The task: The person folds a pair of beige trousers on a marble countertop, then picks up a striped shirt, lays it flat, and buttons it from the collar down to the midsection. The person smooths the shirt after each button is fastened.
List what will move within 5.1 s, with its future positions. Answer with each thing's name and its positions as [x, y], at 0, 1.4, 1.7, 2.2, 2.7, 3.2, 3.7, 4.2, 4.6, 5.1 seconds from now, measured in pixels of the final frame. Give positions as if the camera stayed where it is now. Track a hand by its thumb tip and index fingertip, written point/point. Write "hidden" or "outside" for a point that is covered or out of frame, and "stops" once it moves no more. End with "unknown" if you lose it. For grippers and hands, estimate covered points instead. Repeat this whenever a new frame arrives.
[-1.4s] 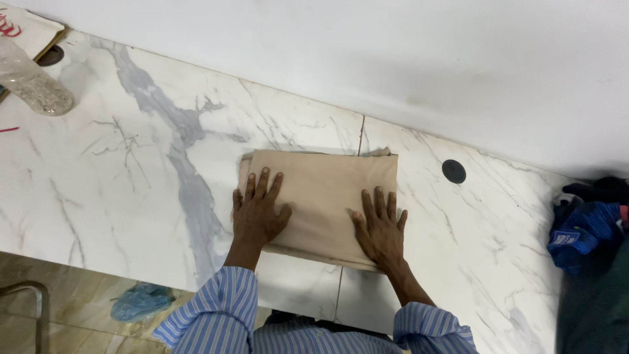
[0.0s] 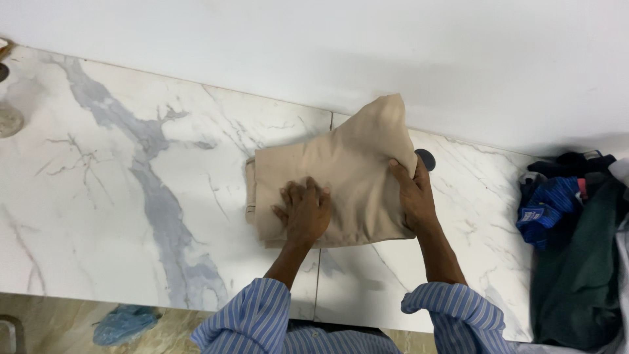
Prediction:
beige trousers: [336, 182] [332, 202] [317, 219] [288, 217] [257, 220] [260, 218] [260, 216] [249, 222] [251, 219] [245, 219]
left hand: [327, 191]/[309, 180] [271, 201]/[304, 197] [237, 211]/[277, 203] [239, 220]/[235, 216] [203, 224]/[195, 223] [199, 224]/[195, 225] [194, 216]/[183, 216] [196, 223]/[185, 225] [186, 223]/[182, 222] [208, 223]/[180, 212]
right hand: [394, 163]/[394, 156] [302, 258]/[307, 227] [332, 206]/[338, 196] [335, 192]/[349, 171] [323, 184]/[342, 178] [324, 189]/[329, 168] [330, 181]/[336, 173] [307, 205]/[302, 168] [311, 195]/[299, 171] [302, 190]/[307, 196]

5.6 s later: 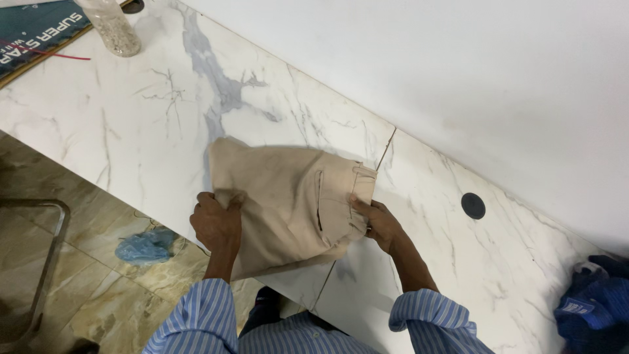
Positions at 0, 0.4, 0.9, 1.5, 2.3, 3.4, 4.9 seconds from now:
beige trousers: [287, 205] [297, 205] [295, 212] [310, 218] [461, 253] [371, 204] [350, 199]
left hand: [242, 198]/[214, 201] [232, 188]/[225, 192] [243, 189]/[217, 188] [267, 235]/[243, 212] [385, 264]/[394, 283] [340, 231]/[346, 237] [313, 233]/[280, 204]
right hand: [353, 197]/[356, 205] [365, 201]/[366, 201] [365, 197]/[359, 208] [389, 199]/[391, 191] [562, 202]/[547, 196] [414, 196]/[448, 193] [391, 196]/[414, 174]

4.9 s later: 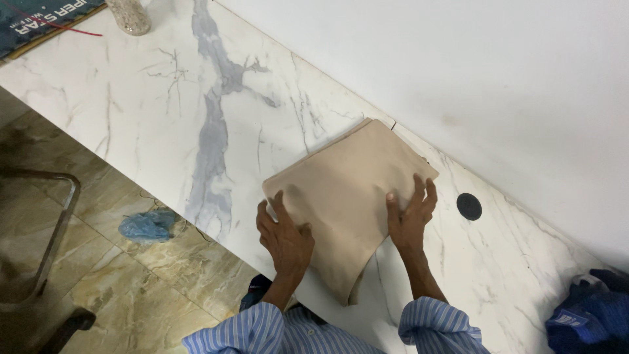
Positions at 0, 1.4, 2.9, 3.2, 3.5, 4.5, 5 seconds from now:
beige trousers: [349, 197] [319, 174] [262, 124] [254, 117] [248, 116] [243, 112] [233, 112]
left hand: [309, 226]/[279, 194] [294, 216]/[266, 169] [219, 138]/[186, 102] [207, 127]/[173, 92] [197, 126]/[166, 87] [194, 141]/[163, 87] [215, 155]/[225, 132]
right hand: [390, 197]/[416, 179] [325, 175]/[347, 152] [246, 102]/[267, 80] [234, 91]/[255, 70] [228, 89]/[249, 68] [210, 126]/[233, 98] [227, 148]/[250, 122]

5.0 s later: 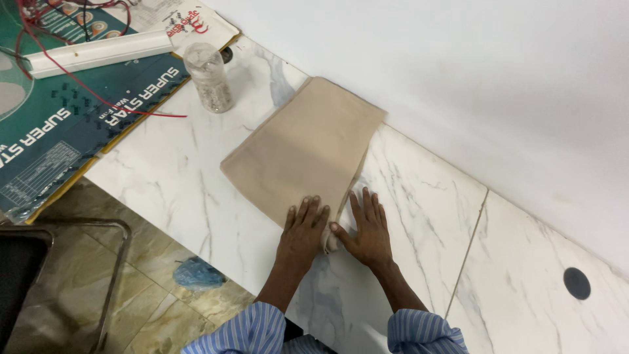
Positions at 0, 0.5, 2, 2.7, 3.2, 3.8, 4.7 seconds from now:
left hand: [314, 231]/[326, 205] [325, 260]/[353, 240] outside/[494, 341] outside outside outside outside
right hand: [332, 227]/[353, 193] [364, 251]/[386, 224] outside outside outside outside outside

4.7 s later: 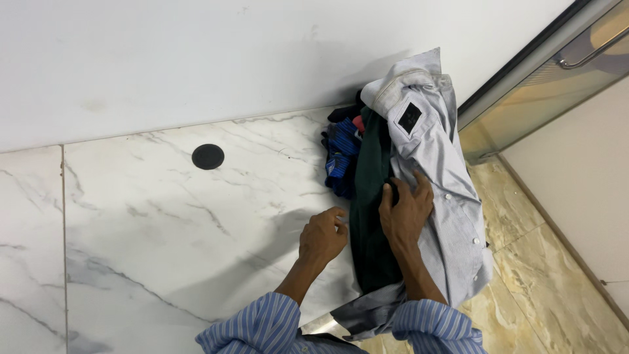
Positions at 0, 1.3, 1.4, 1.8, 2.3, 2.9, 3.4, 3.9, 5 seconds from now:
light grey striped shirt: [440, 192] [366, 222] [363, 227] [270, 253] [207, 274] [184, 296] [153, 319] [140, 327] outside
left hand: [345, 227]/[343, 215] [299, 213]/[291, 196] [293, 218]/[286, 202] [210, 232]/[213, 220] [107, 232]/[102, 217] [54, 254]/[26, 245] [75, 270]/[48, 261] outside outside
right hand: [386, 187]/[394, 179] [313, 222]/[314, 217] [322, 210]/[326, 206] [300, 214]/[323, 193] [284, 212]/[287, 213] [279, 231]/[293, 217] [234, 280]/[264, 269] [237, 229]/[234, 224] [210, 255]/[203, 227]

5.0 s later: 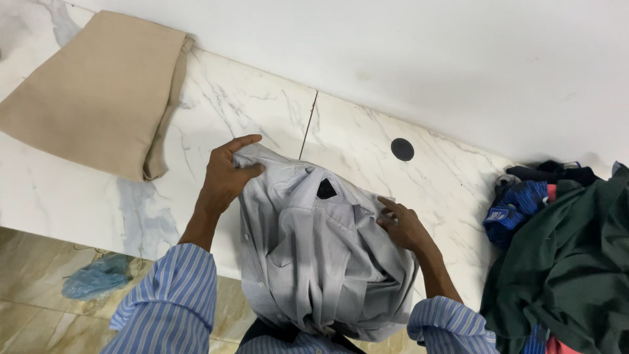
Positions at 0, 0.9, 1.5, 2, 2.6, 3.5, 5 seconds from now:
light grey striped shirt: [319, 246] [303, 241] [298, 246] [303, 237] [327, 234] [324, 244] [348, 252]
left hand: [262, 169]/[261, 141] [220, 178]/[209, 163] [202, 188]/[185, 174] [204, 171]/[190, 170] [276, 150]/[266, 156] [308, 200]/[321, 188] [366, 174]/[360, 161]
right hand: [376, 222]/[378, 200] [369, 198]/[368, 177] [363, 191]/[364, 177] [384, 150]/[390, 148] [405, 153]/[423, 155] [378, 189]/[370, 174] [383, 190]/[379, 180]

